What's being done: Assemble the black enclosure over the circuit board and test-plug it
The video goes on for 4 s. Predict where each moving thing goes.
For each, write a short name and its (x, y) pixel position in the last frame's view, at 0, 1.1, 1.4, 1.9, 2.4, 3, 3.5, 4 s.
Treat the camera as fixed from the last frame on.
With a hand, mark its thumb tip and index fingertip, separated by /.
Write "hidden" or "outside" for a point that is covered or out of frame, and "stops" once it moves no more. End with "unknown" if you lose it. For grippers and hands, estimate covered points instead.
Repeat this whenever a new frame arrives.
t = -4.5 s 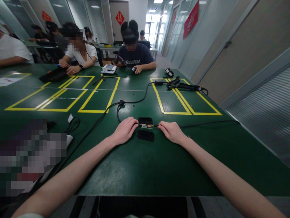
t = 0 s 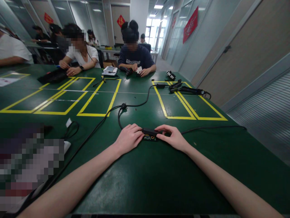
black enclosure base: (150, 139) (149, 140) (150, 141) (150, 142) (151, 144) stops
black enclosure cover: (150, 132) (149, 136) (150, 137) (150, 137) (151, 139) stops
left hand: (144, 135)/(142, 136) (142, 143)/(146, 132) (144, 142)/(147, 136) (144, 143)/(148, 135) (148, 144)/(146, 139) (151, 146)/(151, 136) stops
right hand: (156, 135)/(154, 131) (157, 138)/(153, 134) (154, 144)/(155, 137) (152, 144)/(153, 138) (152, 146)/(149, 139) (151, 145)/(151, 138) (151, 147)/(150, 138) (152, 144)/(150, 136)

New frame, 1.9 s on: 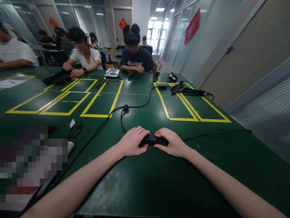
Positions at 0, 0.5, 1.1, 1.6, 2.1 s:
left hand: (146, 144)/(150, 136) (150, 145)/(148, 140) (153, 147)/(153, 138) stops

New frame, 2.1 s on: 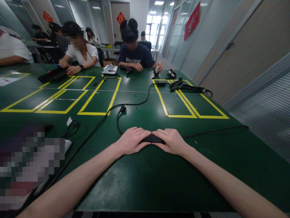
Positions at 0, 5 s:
left hand: (151, 144)/(152, 135) (144, 136)/(146, 136)

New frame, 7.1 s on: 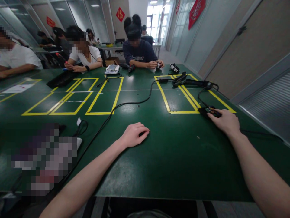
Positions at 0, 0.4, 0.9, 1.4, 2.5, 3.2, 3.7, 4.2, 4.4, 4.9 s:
circuit board with black power cord: (187, 114) (174, 116) (150, 136) (151, 134) hidden (146, 136) (148, 132) (149, 131) (151, 131) (150, 128)
black enclosure base: (183, 119) (170, 121) (152, 144) (153, 143) (149, 143) (149, 145) (149, 141) (151, 139) stops
black enclosure cover: hidden (175, 112) (148, 128) (150, 127) (151, 123) stops
left hand: (148, 132)/(149, 133) (148, 132)/(150, 132) (151, 139)/(152, 129) (150, 139)/(153, 129) (146, 134)/(150, 129) (144, 132)/(148, 130) (144, 130)/(145, 131) (144, 130)/(146, 128) (142, 130)/(146, 126) (141, 128)/(142, 127)

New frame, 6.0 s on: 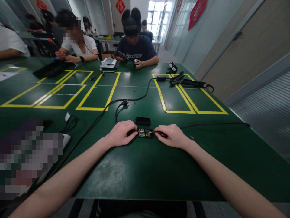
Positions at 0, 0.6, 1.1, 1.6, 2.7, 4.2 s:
black enclosure cover: (143, 121) (143, 121) (143, 121) (143, 121) (146, 125) (146, 130)
left hand: (136, 132)/(136, 133) (137, 132)/(135, 136) (136, 127)/(139, 120) (138, 130)/(140, 123) (140, 137)/(144, 120) (141, 136)/(143, 128)
right hand: (156, 134)/(154, 134) (155, 131)/(153, 133) (154, 126)/(150, 124) (154, 126)/(147, 122) (151, 127)/(147, 122) (150, 133)/(148, 129)

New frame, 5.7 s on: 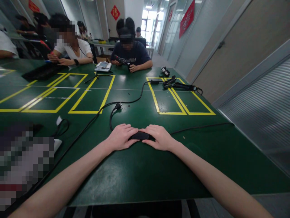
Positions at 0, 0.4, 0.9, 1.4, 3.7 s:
black enclosure base: (140, 138) (141, 138) (137, 138) (138, 136) (197, 116)
black enclosure cover: (140, 134) (141, 134) (137, 133) (138, 132) (201, 112)
left hand: (139, 138)/(138, 132) (140, 139)/(139, 130) (142, 140)/(135, 134) (141, 137)/(135, 131) (139, 144)/(143, 134)
right hand: (141, 141)/(139, 133) (142, 140)/(140, 131) (142, 139)/(138, 131) (142, 138)/(139, 129) (206, 110)/(205, 109)

